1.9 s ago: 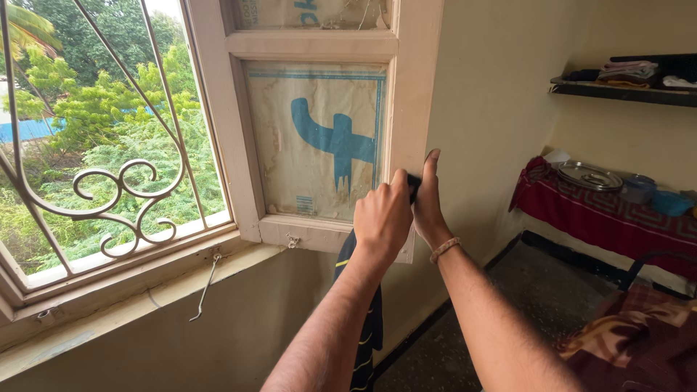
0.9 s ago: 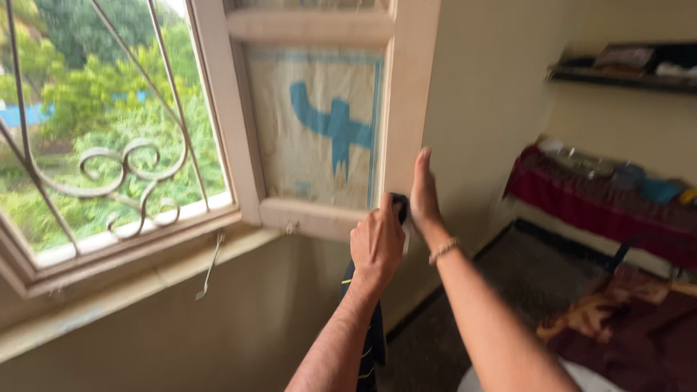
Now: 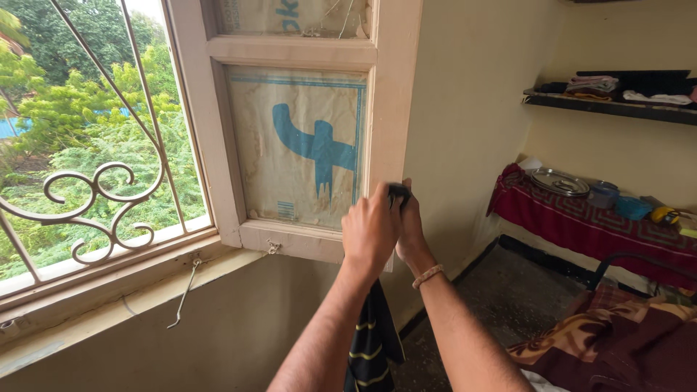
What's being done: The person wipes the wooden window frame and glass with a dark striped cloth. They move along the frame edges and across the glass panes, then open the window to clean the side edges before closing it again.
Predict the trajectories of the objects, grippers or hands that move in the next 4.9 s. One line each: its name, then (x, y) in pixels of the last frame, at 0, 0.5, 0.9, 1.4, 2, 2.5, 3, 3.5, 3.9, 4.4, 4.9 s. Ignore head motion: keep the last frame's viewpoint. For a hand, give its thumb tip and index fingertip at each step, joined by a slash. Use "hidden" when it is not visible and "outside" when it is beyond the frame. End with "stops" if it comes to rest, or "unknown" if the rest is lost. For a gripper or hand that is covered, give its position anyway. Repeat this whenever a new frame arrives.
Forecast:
dark cloth with yellow stripes: (374, 310) (376, 258) (360, 278) (358, 332) (363, 297) (346, 356) (360, 296) (345, 351) (352, 315) (343, 309) (339, 326)
left hand: (399, 199)/(385, 194) (406, 123)/(398, 121) (393, 152)/(387, 146) (375, 220)/(370, 212) (393, 164)/(384, 168) (369, 248)/(363, 250) (385, 175)/(377, 176) (367, 246)/(365, 245) (379, 186)/(371, 181) (375, 184)/(368, 186) (368, 209)/(365, 212)
right hand: (407, 181)/(386, 194) (417, 182)/(400, 173) (422, 180)/(397, 171) (413, 180)/(386, 174) (405, 196)/(388, 187) (408, 193)/(392, 185) (408, 190)/(391, 180) (408, 187)/(386, 189) (416, 190)/(393, 179) (413, 178)/(385, 174) (409, 175)/(388, 183)

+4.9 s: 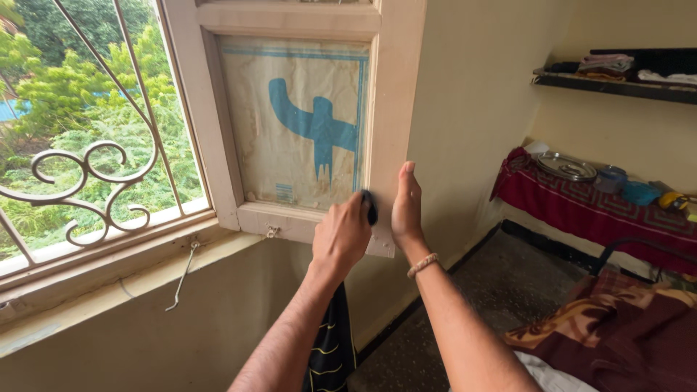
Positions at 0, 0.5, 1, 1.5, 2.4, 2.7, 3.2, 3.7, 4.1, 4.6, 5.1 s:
dark cloth with yellow stripes: (335, 318) (351, 282) (344, 310) (355, 284) (343, 322) (353, 264) (356, 269) (354, 285) (354, 291) (351, 298) (352, 309)
left hand: (367, 200)/(363, 202) (375, 156)/(372, 162) (366, 204)/(362, 206) (374, 160)/(370, 162) (368, 203)/(363, 205) (384, 115)/(373, 116) (398, 146)/(376, 140) (389, 159)/(377, 164) (402, 159)/(383, 150) (393, 171)/(373, 159) (383, 183)/(378, 191)
right hand: (410, 165)/(388, 173) (414, 167)/(389, 162) (408, 157)/(395, 177) (409, 166)/(388, 166) (409, 166)/(395, 183) (412, 167)/(399, 185) (416, 167)/(393, 177) (417, 173)/(397, 163) (428, 158)/(401, 153) (419, 169)/(387, 169) (411, 174)/(403, 180)

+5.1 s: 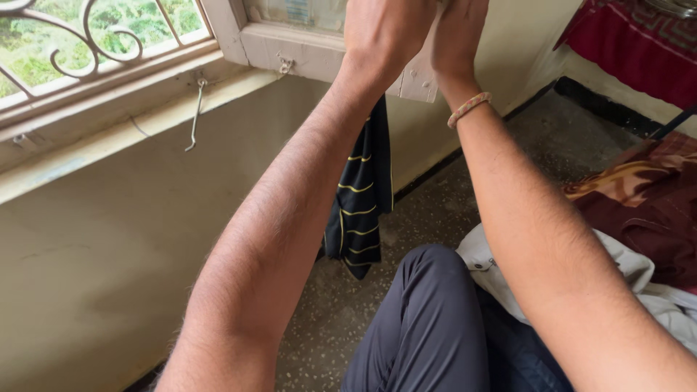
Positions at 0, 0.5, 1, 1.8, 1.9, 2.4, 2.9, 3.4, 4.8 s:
dark cloth with yellow stripes: (368, 158) (371, 152) (376, 131) (371, 156) (364, 179) (370, 124) (355, 135) (375, 73) (348, 183)
left hand: outside/(414, 3) outside outside (406, 9)/outside (396, 47)/(394, 25) outside outside outside (422, 54)/(401, 34)
right hand: outside outside outside outside outside outside/(442, 9) outside outside outside/(456, 1)

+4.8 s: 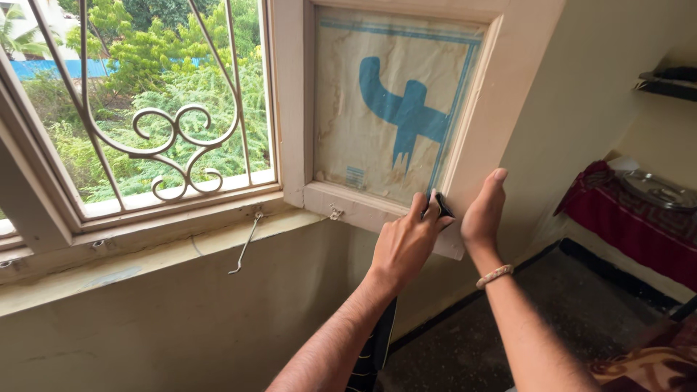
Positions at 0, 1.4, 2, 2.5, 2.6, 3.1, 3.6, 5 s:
dark cloth with yellow stripes: (381, 321) (369, 310) (383, 316) (394, 314) (397, 313) (355, 312) (381, 326) (365, 325)
left hand: (450, 220)/(432, 202) (394, 215)/(406, 208) (423, 222)/(433, 215) (413, 219)/(419, 200) (413, 220)/(402, 193) (380, 198)/(372, 201) (433, 225)/(424, 224) (420, 231)/(415, 224)
right hand: (503, 170)/(473, 178) (510, 170)/(481, 157) (512, 171)/(483, 155) (512, 171)/(485, 153) (510, 170)/(485, 152) (508, 170)/(480, 151) (511, 168)/(477, 156) (514, 169)/(490, 149)

